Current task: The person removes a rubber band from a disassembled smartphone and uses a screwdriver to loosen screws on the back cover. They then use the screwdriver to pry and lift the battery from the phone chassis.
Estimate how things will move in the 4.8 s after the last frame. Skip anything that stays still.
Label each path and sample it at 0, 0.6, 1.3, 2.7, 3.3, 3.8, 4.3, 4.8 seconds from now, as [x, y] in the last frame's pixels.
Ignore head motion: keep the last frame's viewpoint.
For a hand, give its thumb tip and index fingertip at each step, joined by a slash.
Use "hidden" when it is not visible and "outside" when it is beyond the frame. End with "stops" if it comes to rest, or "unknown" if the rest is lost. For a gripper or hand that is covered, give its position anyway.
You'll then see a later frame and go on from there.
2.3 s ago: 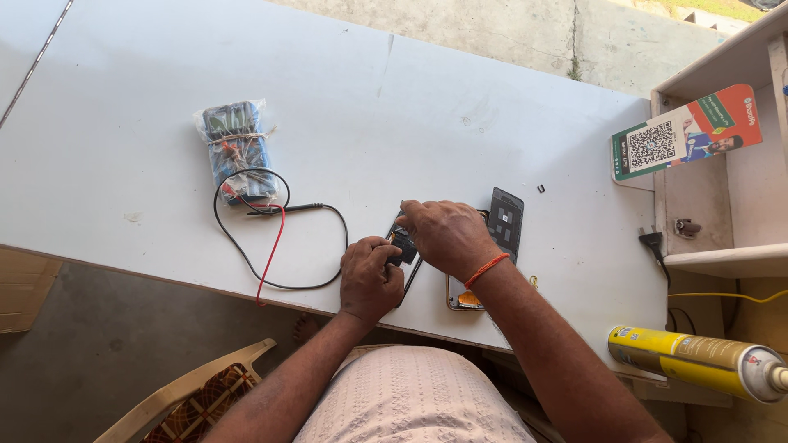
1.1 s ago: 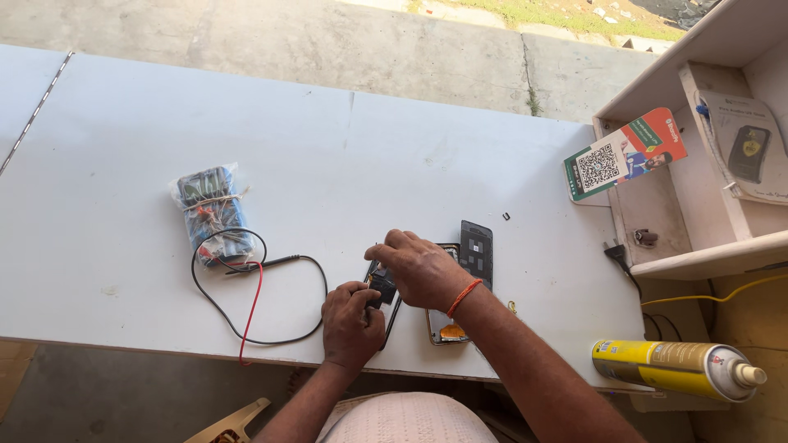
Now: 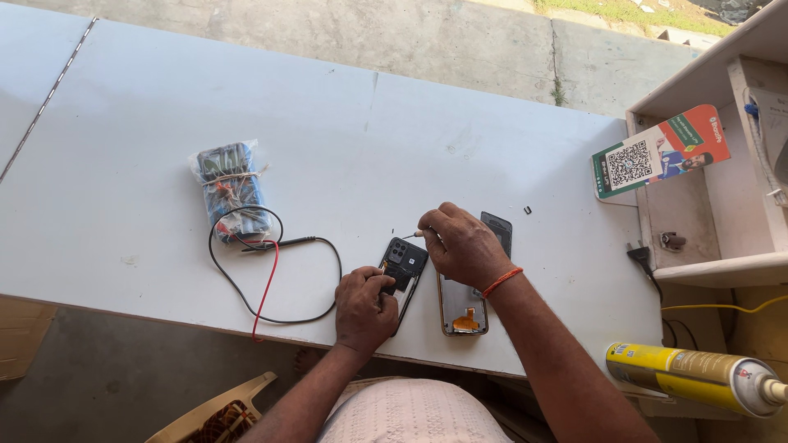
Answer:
small blue-handled screwdriver: [425, 233] [419, 231] [404, 226] [410, 229] [407, 225] [406, 227] [403, 216] [407, 216]
right hand: [427, 231]/[425, 233] [418, 226]/[421, 229] [408, 234]/[397, 228] [412, 226]/[404, 217] [406, 232]/[397, 214] [403, 229]/[406, 222] [396, 222]/[391, 204] [405, 217]/[398, 193]

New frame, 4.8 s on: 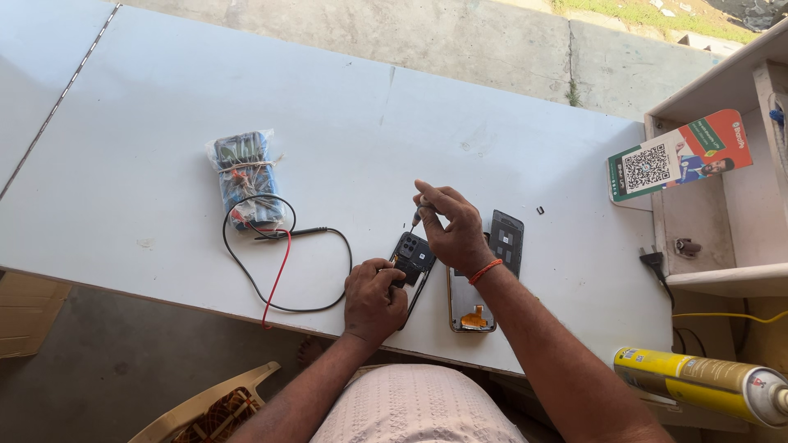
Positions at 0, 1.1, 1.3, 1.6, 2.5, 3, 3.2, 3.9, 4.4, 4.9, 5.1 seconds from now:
small blue-handled screwdriver: [420, 210] [416, 218] [418, 219] [418, 218] [416, 216] [417, 218] [412, 216] [449, 218] [454, 230] stops
right hand: [418, 211]/[412, 187] [418, 221]/[404, 197] [411, 224]/[407, 199] [418, 224]/[409, 197] [413, 222]/[405, 191] [413, 221]/[406, 193] [414, 224]/[403, 191] [450, 216]/[453, 188] [453, 230]/[454, 203] [451, 231]/[452, 205] [445, 234]/[446, 207]

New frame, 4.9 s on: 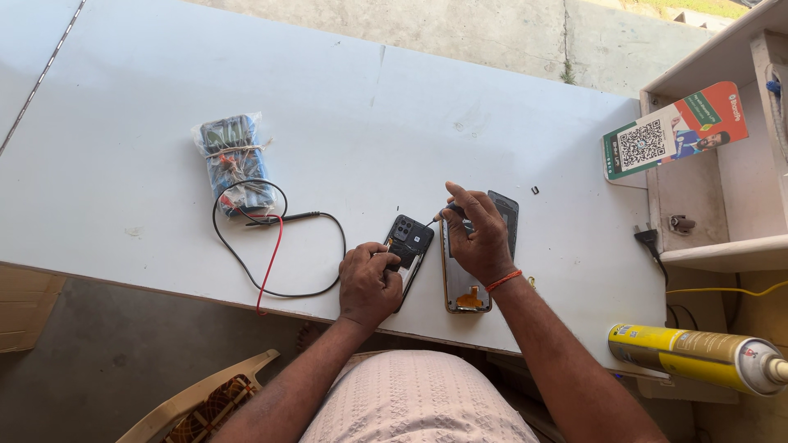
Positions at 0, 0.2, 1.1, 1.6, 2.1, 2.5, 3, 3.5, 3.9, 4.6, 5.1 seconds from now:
small blue-handled screwdriver: [447, 212] [446, 211] [435, 212] [433, 216] [437, 212] [437, 218] [440, 216] [435, 215] [427, 215] [435, 217] [433, 217]
right hand: [444, 212]/[445, 185] [439, 215]/[439, 187] [434, 216]/[423, 188] [428, 214]/[421, 189] [425, 217]/[428, 194] [428, 212]/[457, 217] [437, 219]/[454, 221] [432, 220]/[441, 221] [429, 220]/[426, 217] [428, 211]/[454, 216] [429, 215]/[441, 215]

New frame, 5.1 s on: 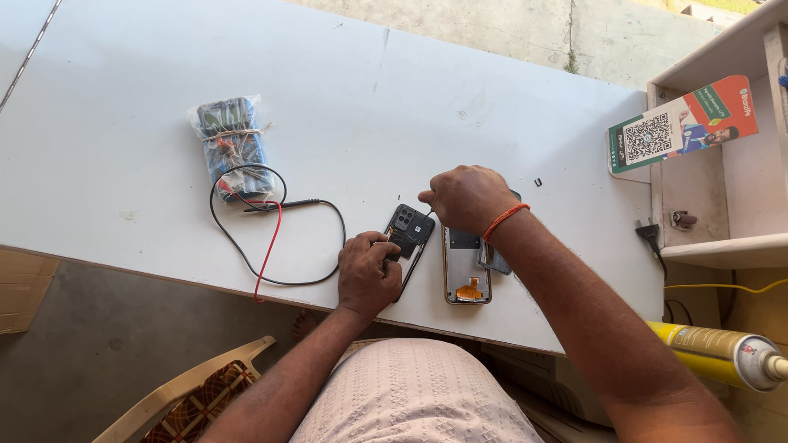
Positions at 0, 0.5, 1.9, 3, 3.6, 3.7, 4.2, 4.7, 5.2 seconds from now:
black smartphone with its back removed: [401, 249] [400, 248] [401, 248] [400, 248] [400, 248] [400, 249] [401, 248] [400, 247] [400, 222]
small blue-handled screwdriver: [435, 208] [432, 208] [434, 206] [441, 228] [433, 234] [433, 236] [446, 283] [447, 282] [454, 266]
left hand: [387, 261]/[393, 252] [387, 261]/[393, 251] [387, 261]/[394, 251] [386, 262]/[394, 252] [385, 262]/[393, 251] [385, 262]/[393, 250] [387, 259]/[394, 244] [389, 300]/[380, 250] [401, 274]/[390, 244]
right hand: [431, 207]/[442, 206] [427, 203]/[430, 195] [436, 208]/[417, 191] [445, 231]/[440, 229] [451, 234]/[437, 238] [450, 234]/[436, 238] [446, 282]/[448, 278] [438, 284]/[444, 281] [444, 268]/[451, 266]

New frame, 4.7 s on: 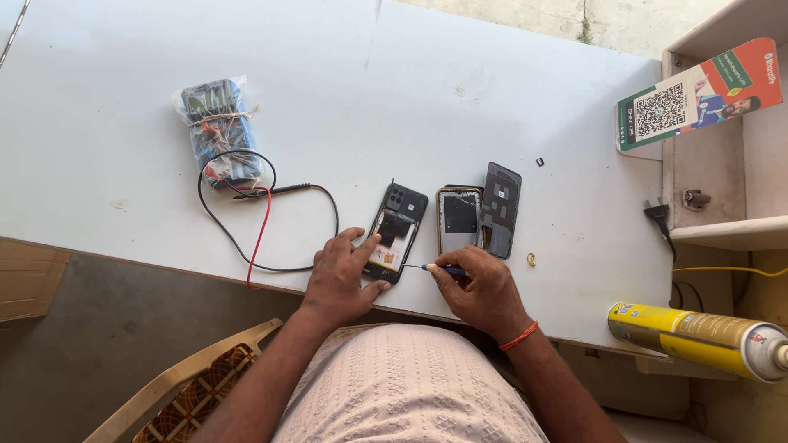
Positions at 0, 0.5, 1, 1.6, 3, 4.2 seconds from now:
black smartphone with its back removed: [395, 233] [395, 207] [397, 206] [398, 203] stops
small blue-handled screwdriver: [441, 268] [448, 252] [446, 246] [428, 232] [417, 229] [429, 217]
left hand: [384, 286]/[374, 236] [396, 259]/[384, 230] [396, 258]/[383, 228] [396, 253]/[385, 220] stops
right hand: [432, 270]/[438, 267] [438, 254]/[445, 252] [435, 249]/[443, 246] [430, 232]/[448, 238] [433, 238]/[425, 246] [423, 226]/[426, 202]

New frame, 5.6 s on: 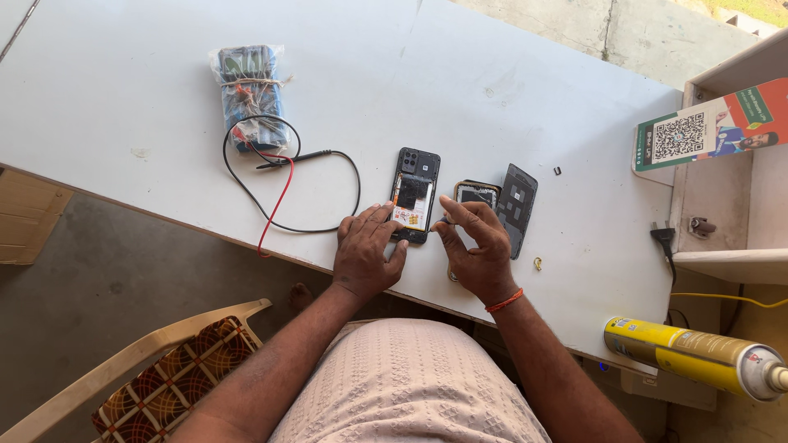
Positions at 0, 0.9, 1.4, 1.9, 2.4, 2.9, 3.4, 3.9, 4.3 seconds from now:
small blue-handled screwdriver: [446, 220] [443, 221] [447, 226] [439, 224] [419, 234] [422, 233] [424, 231] [421, 233] [410, 236]
right hand: [438, 227]/[443, 195] [439, 226]/[447, 192] [446, 228]/[455, 201] [431, 231]/[437, 204] [412, 243]/[413, 217] [418, 244]/[414, 212] [421, 236]/[414, 209] [411, 240]/[412, 215] [425, 239]/[403, 220]

